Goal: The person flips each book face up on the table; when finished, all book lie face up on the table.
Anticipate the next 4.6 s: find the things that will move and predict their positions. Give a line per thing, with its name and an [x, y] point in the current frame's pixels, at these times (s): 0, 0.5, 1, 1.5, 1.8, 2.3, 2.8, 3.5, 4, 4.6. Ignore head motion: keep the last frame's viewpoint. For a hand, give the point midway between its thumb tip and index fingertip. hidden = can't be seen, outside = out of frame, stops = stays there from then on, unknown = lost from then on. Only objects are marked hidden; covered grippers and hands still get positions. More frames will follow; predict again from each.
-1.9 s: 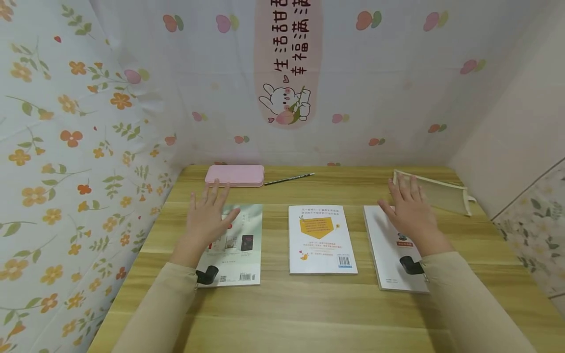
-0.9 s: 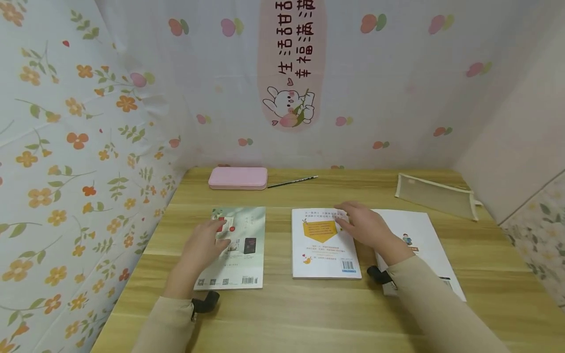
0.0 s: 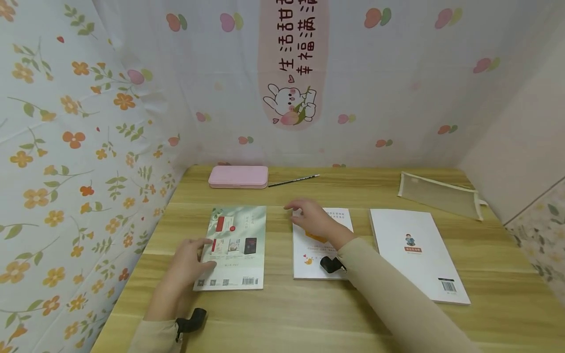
pale green and white magazine: [234, 246] [234, 246] [234, 246] [234, 246] [234, 246] [238, 248] [236, 248] [234, 233] [233, 223] [223, 216]
left hand: [215, 254] [215, 265] [214, 272] [212, 275] [211, 275] [212, 275] [211, 277] [198, 268] [187, 249] [172, 237]
right hand: [290, 214] [275, 214] [270, 214] [267, 215] [267, 217] [268, 218] [270, 218] [273, 213] [276, 209] [277, 202]

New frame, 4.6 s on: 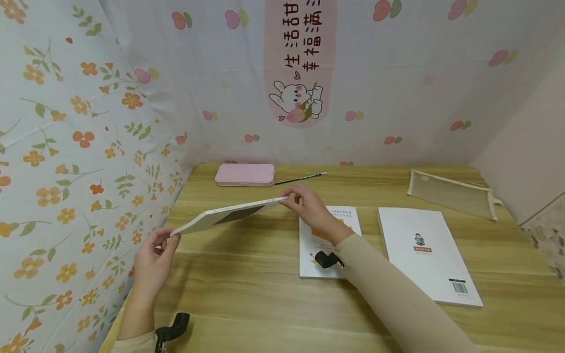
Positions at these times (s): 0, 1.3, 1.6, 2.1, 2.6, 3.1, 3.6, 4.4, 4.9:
pale green and white magazine: [229, 215] [235, 227] [238, 234] [242, 243] stops
left hand: [179, 235] [183, 237] [192, 245] [199, 265] [198, 271] [202, 242] [210, 229] [208, 233] [203, 241]
right hand: [283, 201] [282, 210] [280, 214] [277, 219] [280, 224] [285, 245] [284, 265] [286, 261] [288, 253]

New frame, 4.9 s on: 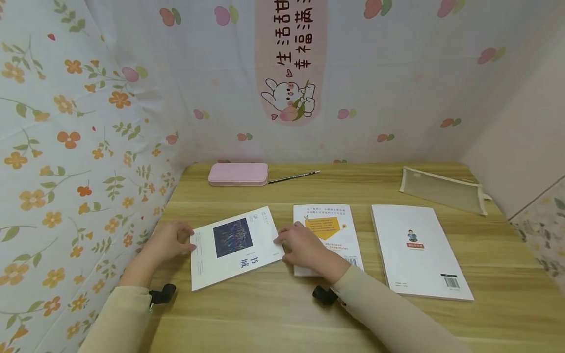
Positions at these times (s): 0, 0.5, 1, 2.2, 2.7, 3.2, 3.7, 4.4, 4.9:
left hand: [197, 242] [192, 250] [194, 255] [202, 269] [204, 271] [229, 254] [266, 252] [306, 262] [307, 265]
right hand: [282, 252] [283, 241] [281, 223] [270, 207] [270, 209] [298, 217] [327, 234] [351, 236] [357, 227]

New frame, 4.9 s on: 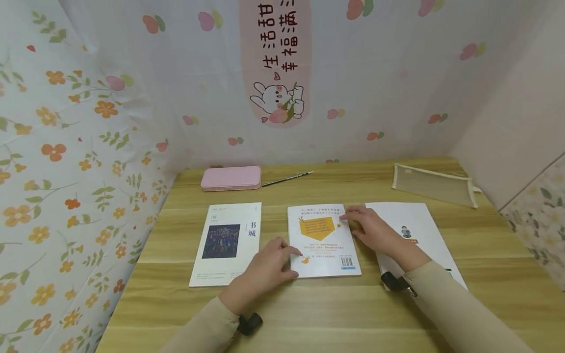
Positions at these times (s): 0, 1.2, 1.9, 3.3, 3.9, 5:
small white book with orange cartoon cover: [320, 239] [321, 240] [321, 241] [318, 215] [318, 224] [317, 244]
left hand: [302, 267] [299, 269] [295, 270] [280, 246] [279, 246] [286, 270]
right hand: [351, 226] [347, 215] [354, 216] [361, 194] [354, 203] [343, 222]

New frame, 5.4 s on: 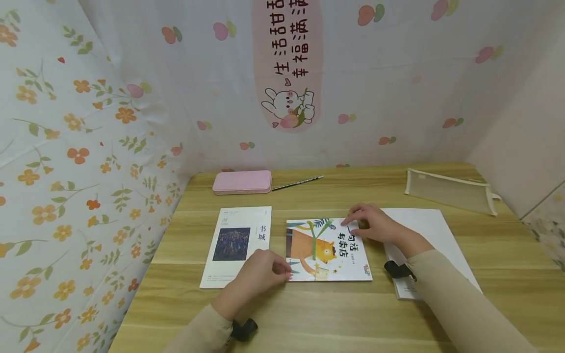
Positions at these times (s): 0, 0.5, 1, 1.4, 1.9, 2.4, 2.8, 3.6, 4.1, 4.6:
left hand: [294, 277] [287, 257] [291, 236] [291, 234] [291, 235] [289, 240] [288, 245] [287, 253] [292, 266] [297, 274]
right hand: [350, 230] [358, 235] [364, 258] [364, 272] [365, 272] [369, 265] [371, 255] [366, 235] [360, 225] [354, 219]

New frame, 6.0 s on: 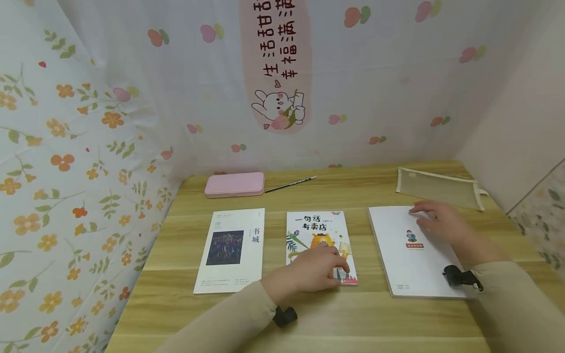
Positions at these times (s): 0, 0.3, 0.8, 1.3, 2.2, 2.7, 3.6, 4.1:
large white book with illustrated front cover: [418, 250] [418, 250] [418, 250] [418, 250] [417, 247] [417, 242] [398, 215] [407, 212]
left hand: [346, 279] [367, 279] [387, 281] [391, 282] [392, 287] [383, 273] [361, 241] [361, 238]
right hand: [417, 218] [437, 216] [437, 221] [437, 221] [445, 223] [446, 221] [444, 193] [452, 188]

